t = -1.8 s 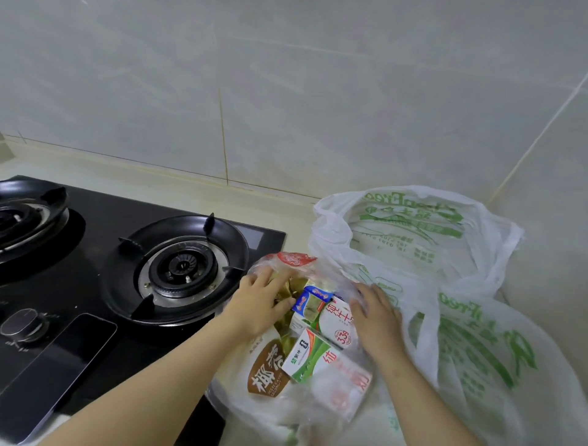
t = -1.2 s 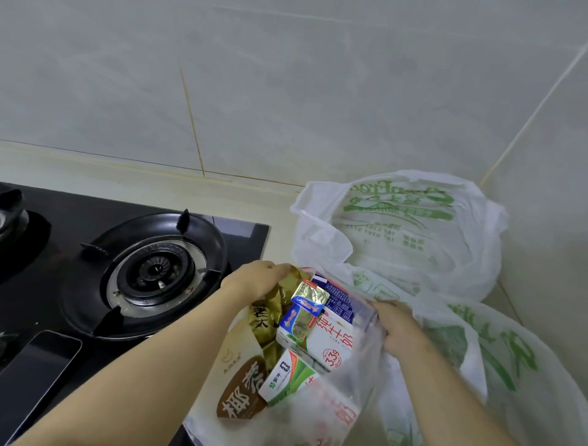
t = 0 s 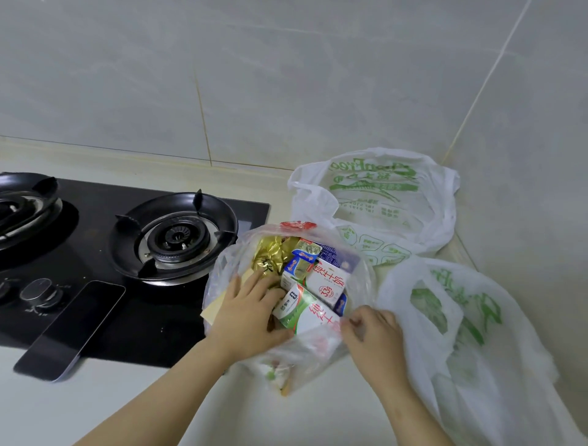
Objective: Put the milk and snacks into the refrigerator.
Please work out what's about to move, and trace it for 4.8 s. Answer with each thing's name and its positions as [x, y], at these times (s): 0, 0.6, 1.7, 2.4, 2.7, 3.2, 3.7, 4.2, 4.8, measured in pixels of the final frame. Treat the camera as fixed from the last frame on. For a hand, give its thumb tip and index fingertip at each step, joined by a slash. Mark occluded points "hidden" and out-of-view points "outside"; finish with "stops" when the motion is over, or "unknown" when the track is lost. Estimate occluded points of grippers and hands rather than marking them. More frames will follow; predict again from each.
white and green milk carton: [311, 319] [311, 319] [311, 319] [311, 319] [311, 282] [312, 285] [313, 290] [310, 299] [303, 293]
white and green milk carton: [322, 280] [322, 280] [322, 280] [326, 252] [323, 251] [318, 254] [320, 253] [325, 264] [327, 278]
cream and brown coconut snack pouch: [231, 308] [231, 308] [265, 280] [258, 279] stops
clear plastic bag with red print: [289, 308] [289, 301] [297, 274] [299, 281] stops
left hand: [294, 333]/[281, 304] [275, 394]/[285, 319] [256, 275]/[253, 254] [288, 248]/[289, 243] [300, 261]/[287, 245] [310, 273]/[292, 270] [313, 281]/[295, 263] [321, 294]/[301, 281] [308, 272]/[292, 258]
right hand: [344, 321]/[351, 329] [321, 358]/[327, 360] [313, 304]/[319, 278] [318, 265]/[320, 249] [313, 261]/[317, 244] [302, 258]/[320, 234] [298, 264]/[318, 248] [302, 269]/[327, 262] [308, 279]/[319, 273]

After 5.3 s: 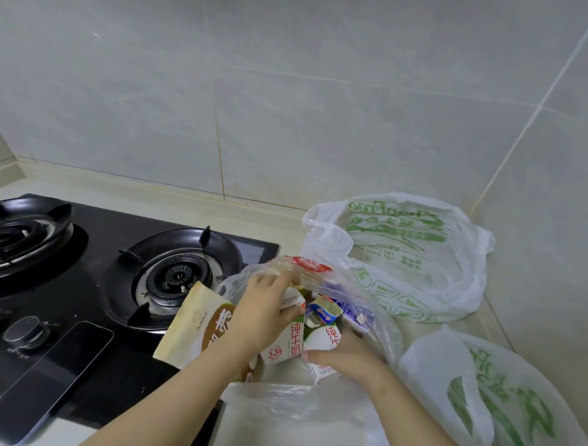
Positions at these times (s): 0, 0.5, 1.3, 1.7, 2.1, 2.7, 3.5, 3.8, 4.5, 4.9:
white and green milk carton: [284, 331] [275, 333] [274, 335] [276, 342] [277, 347] [265, 298] [73, 400] outside hidden hidden
white and green milk carton: [322, 349] [329, 337] [317, 326] [324, 340] [323, 345] [324, 306] [192, 349] outside hidden hidden
left hand: [303, 301]/[300, 274] [292, 314]/[288, 282] [286, 317]/[280, 284] [289, 335]/[293, 298] [273, 346]/[283, 304] [262, 303]/[267, 262] [106, 375]/[85, 326] outside unknown
right hand: [296, 359]/[313, 322] [322, 331]/[337, 323] [319, 340]/[324, 290] [325, 352]/[322, 311] [316, 360]/[328, 323] [326, 320]/[335, 285] [204, 353]/[196, 311] outside unknown

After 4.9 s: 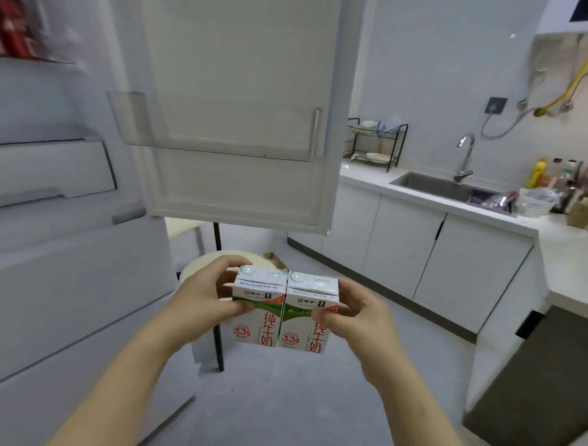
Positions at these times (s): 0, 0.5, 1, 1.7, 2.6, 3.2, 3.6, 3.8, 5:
white and green milk carton: [257, 306] [140, 237] [106, 116] [116, 45] [159, 107] [159, 114] [157, 112] [156, 111] [130, 99]
white and green milk carton: [309, 312] [191, 237] [158, 120] [155, 48] [191, 106] [191, 114] [189, 113] [190, 113] [163, 100]
left hand: [252, 304]/[256, 269] [130, 236]/[128, 201] [98, 105]/[89, 59] [113, 35]/outside [158, 93]/[167, 72] [156, 92]/[165, 84] [160, 90]/[163, 84] [169, 91]/[164, 83] [179, 144]/[182, 134]
right hand: [314, 315]/[316, 284] [198, 236]/[194, 208] [160, 110]/[163, 85] [159, 39]/[163, 18] [191, 96]/[200, 83] [192, 107]/[200, 91] [193, 104]/[197, 86] [188, 102]/[197, 86] [197, 136]/[212, 124]

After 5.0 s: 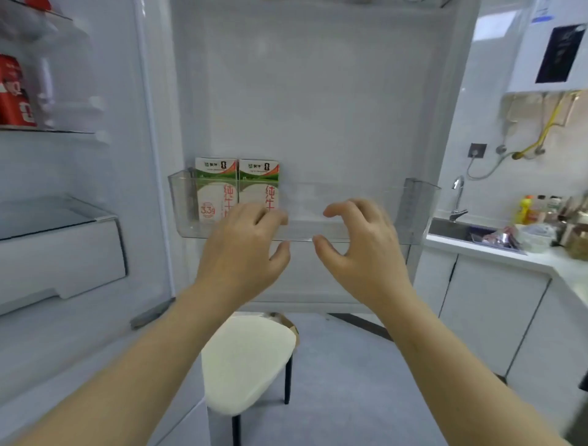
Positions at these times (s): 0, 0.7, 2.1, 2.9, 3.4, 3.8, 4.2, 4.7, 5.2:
left hand: [283, 243]/[279, 227] outside unknown
right hand: [316, 235]/[323, 214] outside unknown

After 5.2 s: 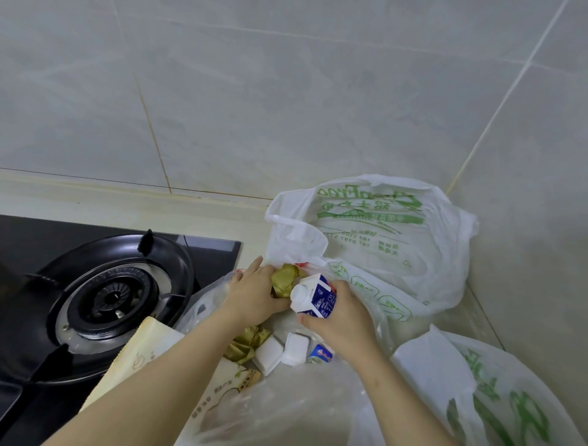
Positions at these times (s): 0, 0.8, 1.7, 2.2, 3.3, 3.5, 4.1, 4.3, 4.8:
blue and white capped milk carton: [314, 298] [317, 317] [289, 315] [53, 360] hidden hidden hidden hidden hidden
gold foil snack packet: [285, 280] [287, 308] [228, 291] outside hidden hidden hidden hidden hidden
left hand: [297, 297]/[285, 267] [297, 328]/[287, 293] [248, 321]/[222, 279] outside unknown
right hand: [297, 313]/[320, 287] [311, 316]/[319, 284] [270, 326]/[296, 289] outside/[0, 313] unknown

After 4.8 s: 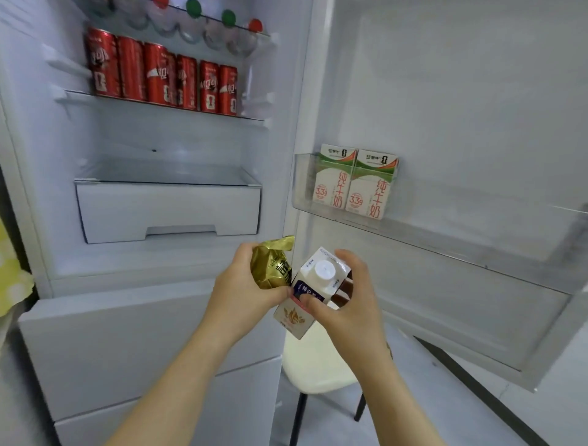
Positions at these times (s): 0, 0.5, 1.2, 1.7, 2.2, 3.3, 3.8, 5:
blue and white capped milk carton: [311, 292] [290, 197] [377, 110] [433, 139] [408, 167] [404, 189] stops
gold foil snack packet: [272, 263] [268, 173] [329, 78] [342, 109] [343, 112] [444, 104] [449, 178] [445, 228]
left hand: [293, 286]/[274, 248] [291, 204]/[279, 166] [369, 104]/[353, 71] [370, 132]/[356, 108] [370, 135]/[357, 110] [432, 113]/[424, 81] [426, 165]/[440, 144] [409, 164]/[429, 140]
right hand: [296, 298]/[328, 252] [288, 205]/[315, 166] [386, 88]/[427, 65] [449, 111]/[487, 103] [411, 152]/[429, 130] [483, 92]/[477, 96] [475, 175]/[469, 170] [436, 156]/[452, 152]

